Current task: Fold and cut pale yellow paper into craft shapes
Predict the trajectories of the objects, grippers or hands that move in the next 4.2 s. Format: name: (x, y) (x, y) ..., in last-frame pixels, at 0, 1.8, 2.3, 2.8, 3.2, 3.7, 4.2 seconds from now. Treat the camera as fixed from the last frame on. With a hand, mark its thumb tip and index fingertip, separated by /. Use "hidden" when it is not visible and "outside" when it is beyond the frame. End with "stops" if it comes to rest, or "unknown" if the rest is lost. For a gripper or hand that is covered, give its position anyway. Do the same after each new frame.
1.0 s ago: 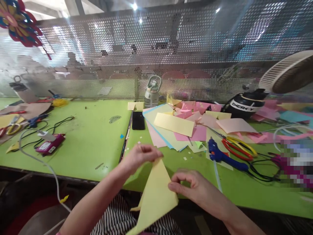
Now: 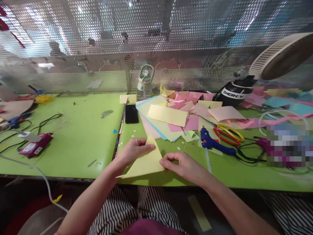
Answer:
pale yellow folded paper triangle: (148, 161) (175, 157) (161, 140) (175, 131) (166, 149) (170, 151) (160, 153)
left hand: (157, 145)/(155, 150) (157, 146)/(156, 145) (160, 158)/(158, 164) (148, 158)/(153, 163) (153, 157)/(165, 160) (155, 153)/(163, 162) (150, 155)/(153, 154)
right hand: (159, 160)/(166, 171) (166, 156)/(163, 154) (164, 153)/(165, 153) (175, 143)/(175, 146) (164, 154)/(161, 150) (169, 159)/(167, 145) (170, 151)/(162, 147)

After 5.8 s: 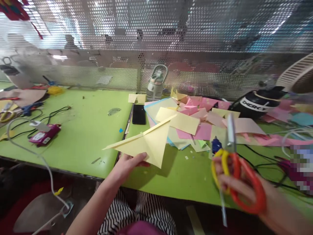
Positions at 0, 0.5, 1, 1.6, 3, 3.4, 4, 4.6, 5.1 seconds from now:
pale yellow folded paper triangle: (151, 144) (143, 137) (144, 140) (143, 141) stops
scissors with red and yellow handles: (234, 166) (169, 202) (165, 198) hidden (165, 198) stops
left hand: (148, 152)/(148, 150) (143, 145)/(143, 146) (145, 149)/(145, 149) (144, 150)/(144, 148) (146, 153)/(146, 162) stops
right hand: (218, 167)/(216, 160) (169, 207)/(165, 206) (168, 192)/(165, 203) unknown

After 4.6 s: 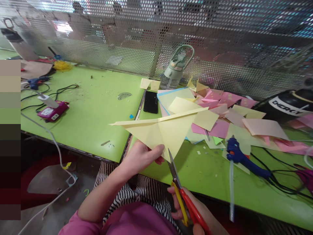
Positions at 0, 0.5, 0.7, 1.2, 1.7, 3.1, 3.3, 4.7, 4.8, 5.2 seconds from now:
right hand: (170, 178)/(170, 191) (171, 179)/(170, 191) (171, 181)/(169, 191) (171, 181)/(170, 191) (172, 182)/(168, 192) (170, 183)/(167, 192) (171, 185)/(170, 192) unknown

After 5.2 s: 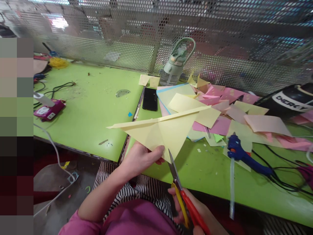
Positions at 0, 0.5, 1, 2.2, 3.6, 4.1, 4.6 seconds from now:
pale yellow folded paper triangle: (162, 133) (162, 133) (163, 133) (163, 135) (167, 142) (166, 143) (166, 145)
left hand: (163, 148)/(162, 155) (162, 149)/(161, 157) (161, 149)/(160, 157) (161, 149)/(160, 155) (164, 156)/(162, 167) (163, 157)/(162, 168) (164, 160)/(163, 167)
right hand: (171, 181)/(170, 193) (173, 187)/(169, 193) (173, 185)/(169, 195) (176, 189)/(169, 199) unknown

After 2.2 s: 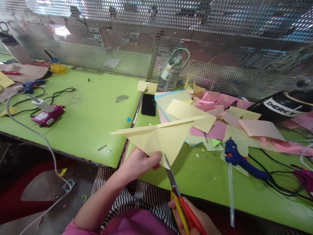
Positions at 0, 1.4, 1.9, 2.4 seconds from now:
pale yellow folded paper triangle: (161, 141) (164, 148) (164, 149) (164, 151)
left hand: (159, 155)/(158, 161) (162, 162)/(160, 173) (162, 163)/(160, 174) (162, 166)/(161, 173)

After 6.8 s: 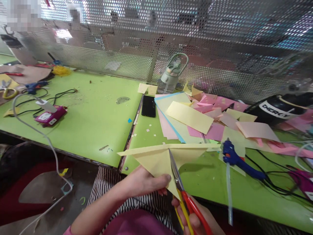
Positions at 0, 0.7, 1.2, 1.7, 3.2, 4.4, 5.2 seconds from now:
pale yellow folded paper triangle: (165, 163) (155, 148) (155, 151) (155, 159) stops
left hand: (167, 177)/(167, 185) (158, 162)/(156, 165) (153, 163)/(151, 166) (153, 170)/(151, 178) (143, 152)/(142, 155) (143, 159)/(148, 150) (146, 161)/(147, 154)

